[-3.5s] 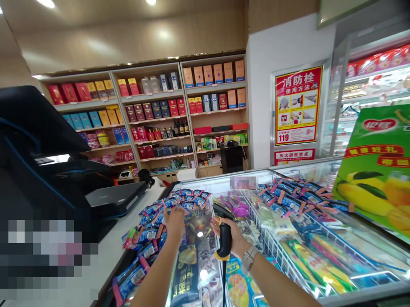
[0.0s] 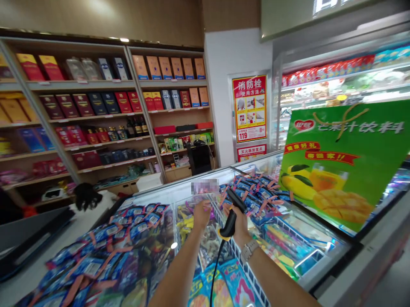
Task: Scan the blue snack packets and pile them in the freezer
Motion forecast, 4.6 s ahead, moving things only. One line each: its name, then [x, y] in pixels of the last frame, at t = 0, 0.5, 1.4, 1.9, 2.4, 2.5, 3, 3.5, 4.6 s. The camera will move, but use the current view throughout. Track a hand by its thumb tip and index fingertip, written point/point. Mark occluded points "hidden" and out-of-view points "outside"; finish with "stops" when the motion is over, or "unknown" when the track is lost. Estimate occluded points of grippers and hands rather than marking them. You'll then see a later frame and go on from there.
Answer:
black and yellow barcode scanner: [232, 212] [187, 243] [195, 240] [192, 243] [185, 245] [185, 245] [188, 236] hidden hidden
blue snack packet: hidden hidden [175, 226] [167, 234] [159, 237] [159, 237] [160, 234] [208, 220] hidden
left hand: [209, 208]/[211, 203] [146, 246]/[146, 234] [168, 236]/[165, 230] [161, 240]/[161, 242] [155, 243]/[152, 254] [155, 243]/[153, 254] [157, 242]/[156, 247] [204, 221]/[203, 224] [176, 218]/[175, 213]
right hand: [231, 206]/[231, 206] [183, 232]/[185, 233] [193, 228]/[190, 227] [188, 231]/[185, 233] [183, 254]/[186, 266] [183, 253]/[186, 266] [183, 244]/[184, 250] unknown

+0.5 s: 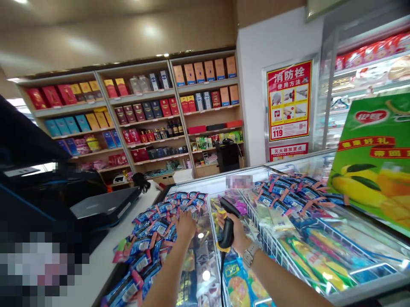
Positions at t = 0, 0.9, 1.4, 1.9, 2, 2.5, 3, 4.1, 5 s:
blue snack packet: hidden [215, 208] [209, 212] [204, 213] [204, 213] [204, 211] [245, 207] hidden hidden
left hand: [193, 219]/[191, 211] [210, 215]/[207, 210] [206, 216]/[205, 217] [202, 216]/[200, 225] [202, 216]/[200, 225] [203, 216]/[202, 221] [241, 207]/[240, 210] [214, 202]/[213, 199] [202, 216]/[202, 219]
right hand: [224, 212]/[225, 214] [233, 210]/[230, 209] [230, 211]/[226, 213] [226, 228]/[230, 237] [226, 227]/[230, 236] [226, 220]/[227, 225] unknown

